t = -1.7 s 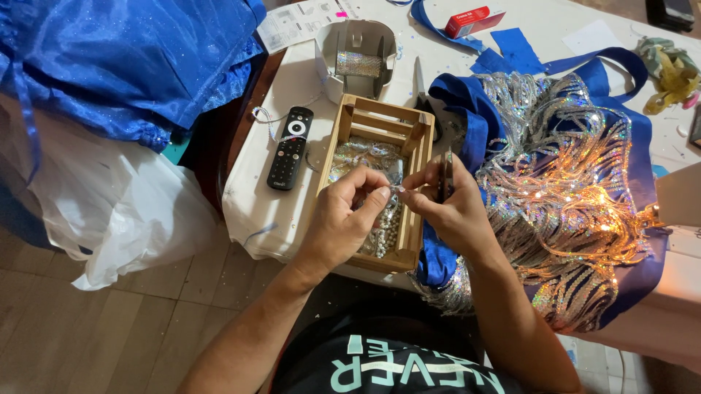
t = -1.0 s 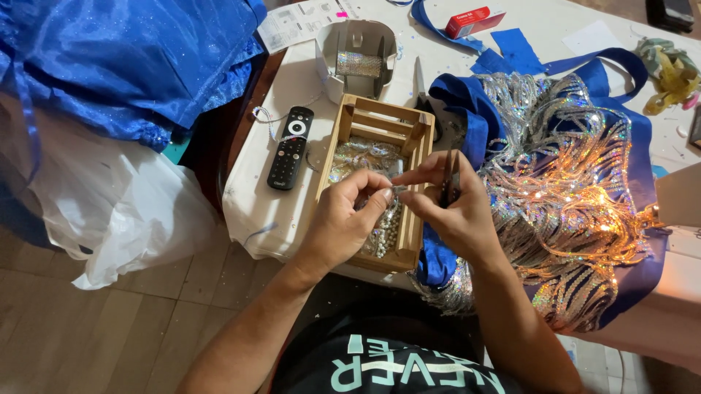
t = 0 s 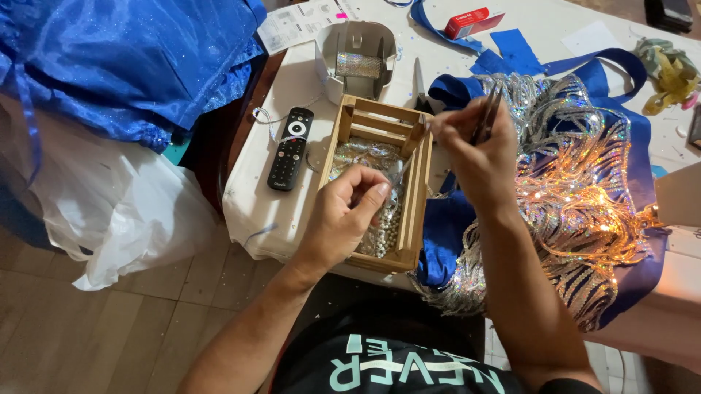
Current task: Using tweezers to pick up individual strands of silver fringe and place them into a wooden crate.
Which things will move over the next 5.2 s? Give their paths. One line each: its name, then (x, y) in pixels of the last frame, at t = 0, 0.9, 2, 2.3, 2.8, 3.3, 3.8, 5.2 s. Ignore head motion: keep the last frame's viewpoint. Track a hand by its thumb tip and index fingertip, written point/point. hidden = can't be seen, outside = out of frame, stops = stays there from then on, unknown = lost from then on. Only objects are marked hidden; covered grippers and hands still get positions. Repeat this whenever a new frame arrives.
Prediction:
dark metal tweezer-style snips: (486, 116) (493, 61) hidden hidden hidden (393, 148) (442, 248) (444, 183)
silver sequin fringe strand: (394, 182) (381, 184) (341, 190) (339, 192) (339, 195) (339, 194) (358, 189) (393, 192)
left hand: (384, 186)/(391, 191) (381, 187)/(386, 183) (327, 166)/(334, 161) (326, 166)/(333, 162) (326, 166)/(333, 162) (327, 167)/(334, 162) (356, 169)/(361, 164) (389, 192)/(393, 190)
right hand: (438, 123)/(458, 115) (437, 73)/(468, 60) (400, 167)/(398, 168) (405, 165)/(406, 167) (402, 170)/(395, 167) (414, 154)/(417, 153) (414, 289)/(407, 228) (401, 197)/(421, 179)

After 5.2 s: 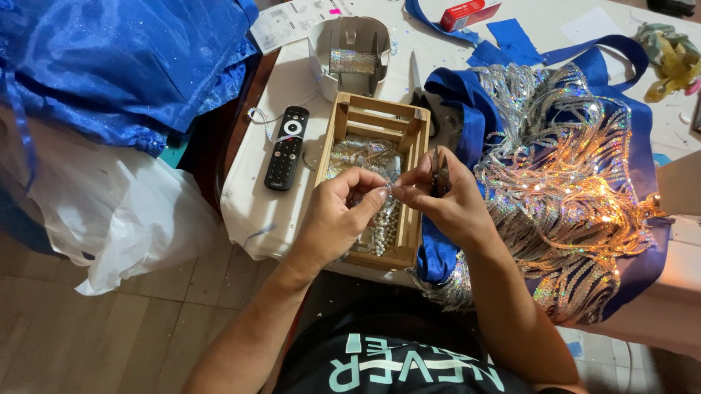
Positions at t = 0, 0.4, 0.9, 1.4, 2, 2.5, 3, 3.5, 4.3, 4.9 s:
dark metal tweezer-style snips: (440, 178) (440, 180) (407, 195) (400, 194) (399, 192) (397, 192) (395, 195) (395, 194) (393, 195) (454, 179)
silver sequin fringe strand: (389, 188) (388, 187) (389, 185) (388, 186) (386, 186) (388, 187) (376, 194) (387, 190) stops
left hand: (385, 189)/(388, 186) (382, 187)/(387, 188) (384, 188)/(387, 189) (383, 185)/(386, 187) (382, 185)/(387, 185) (382, 186)/(387, 187) (387, 200)/(391, 183) (387, 200)/(395, 183) (387, 203)/(396, 187) (389, 195)/(396, 184)
right hand: (397, 194)/(417, 175) (397, 193)/(416, 169) (416, 187)/(398, 226) (407, 184)/(401, 233) (405, 182)/(400, 224) (402, 194)/(404, 220) (403, 194)/(402, 224) (404, 196)/(398, 222) (402, 199)/(400, 224) (402, 193)/(430, 185)

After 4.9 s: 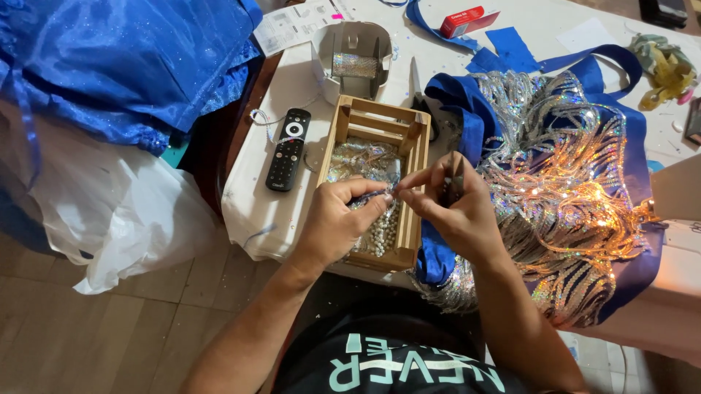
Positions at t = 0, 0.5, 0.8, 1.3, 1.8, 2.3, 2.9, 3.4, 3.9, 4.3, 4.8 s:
dark metal tweezer-style snips: (453, 182) (448, 182) (448, 181) (448, 184) (451, 187) (445, 191) (429, 200) (448, 184) (453, 191) (446, 190) (454, 200)
left hand: (390, 197)/(396, 186) (393, 198)/(397, 189) (393, 197)/(398, 191) (394, 195)/(399, 197) (390, 200)/(399, 197) (390, 200)/(400, 199) (390, 200)/(397, 201) (390, 200)/(398, 199) stops
right hand: (402, 195)/(430, 187) (398, 191)/(428, 182) (397, 191)/(428, 185) (399, 193)/(430, 189) (403, 195)/(434, 193) (405, 198)/(402, 186) (402, 192)/(397, 189) (418, 187)/(415, 185) (409, 198)/(425, 196) (405, 186)/(431, 194) (404, 199)/(439, 203)

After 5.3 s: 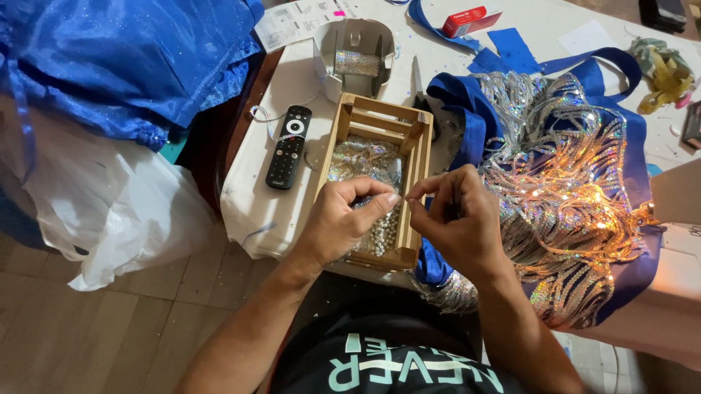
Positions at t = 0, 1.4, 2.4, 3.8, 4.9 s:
dark metal tweezer-style snips: (456, 204) (530, 68) (443, 129) (453, 179) (412, 200)
silver sequin fringe strand: (395, 197) (385, 173) (383, 180) (391, 186) (389, 191)
left hand: (395, 197)/(403, 198) (374, 180)/(382, 175) (379, 181)/(393, 186) (385, 187)/(392, 187) (391, 190)/(396, 190)
right hand: (413, 199)/(437, 209) (460, 69)/(498, 62) (413, 139)/(412, 121) (406, 179)/(433, 177) (394, 209)/(403, 248)

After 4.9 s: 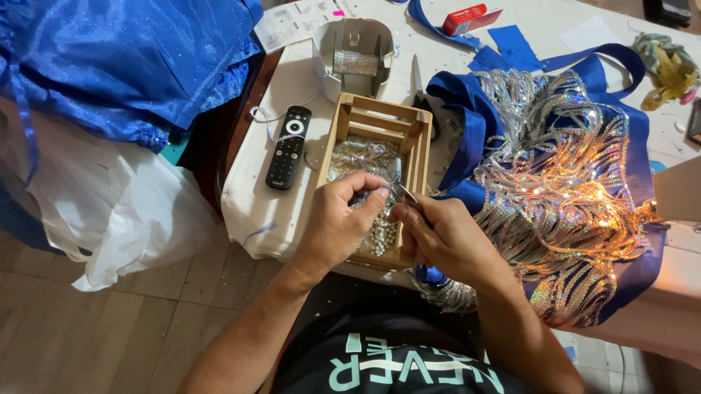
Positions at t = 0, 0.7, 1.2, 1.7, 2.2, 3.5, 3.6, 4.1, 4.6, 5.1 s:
dark metal tweezer-style snips: (410, 199) (409, 197) (413, 196) (431, 198) (443, 183) (460, 170) (461, 167) (469, 114) (459, 95) (441, 175)
silver sequin fringe strand: (387, 190) (387, 192) (387, 192) (383, 190) (388, 188) (386, 186) (385, 185) (363, 172) (366, 167) (375, 181)
left hand: (389, 190)/(394, 190) (388, 190)/(393, 192) (387, 191)/(394, 190) (387, 189)/(394, 187) (390, 191)/(395, 192) (374, 179)/(388, 189) (371, 177)/(385, 185) (355, 171)/(371, 176) (360, 178)/(371, 171) (366, 176)/(381, 181)
right hand: (392, 208)/(401, 247) (391, 205)/(400, 244) (398, 201)/(399, 243) (404, 207)/(407, 208) (401, 189)/(417, 180) (424, 175)/(441, 163) (425, 173)/(442, 161) (427, 124)/(448, 110) (415, 89)/(443, 78) (391, 182)/(422, 170)

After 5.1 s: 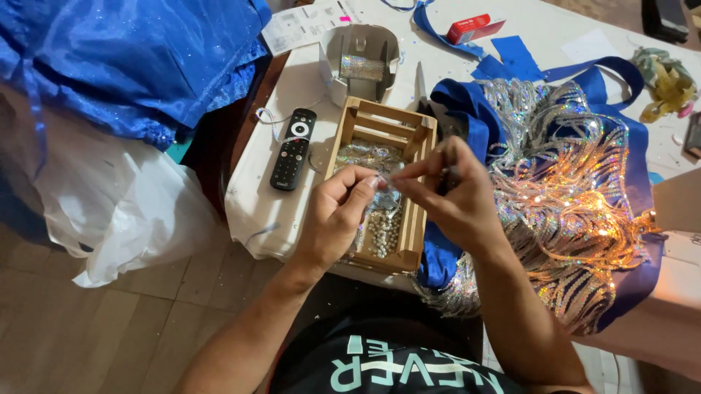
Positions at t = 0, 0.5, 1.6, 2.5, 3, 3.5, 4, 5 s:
dark metal tweezer-style snips: (447, 177) (653, 250) (218, 182) (458, 174) (458, 182) (445, 182) (441, 186) (455, 176)
silver sequin fringe strand: (382, 182) (390, 162) hidden (395, 179) (390, 178) (385, 176) (379, 177) (399, 184)
left hand: (374, 176)/(388, 182) (389, 152)/(400, 163) (413, 148)/(413, 163) (394, 179)/(404, 187) (386, 167)/(398, 171) (383, 159)/(396, 162) (371, 155)/(385, 159) (396, 183)/(403, 190)
right hand: (397, 182)/(428, 172) (539, 221)/(626, 232) (267, 209)/(132, 109) (406, 182)/(425, 162) (410, 185)/(429, 172) (412, 188)/(425, 177) (407, 187)/(421, 173) (406, 184)/(432, 174)

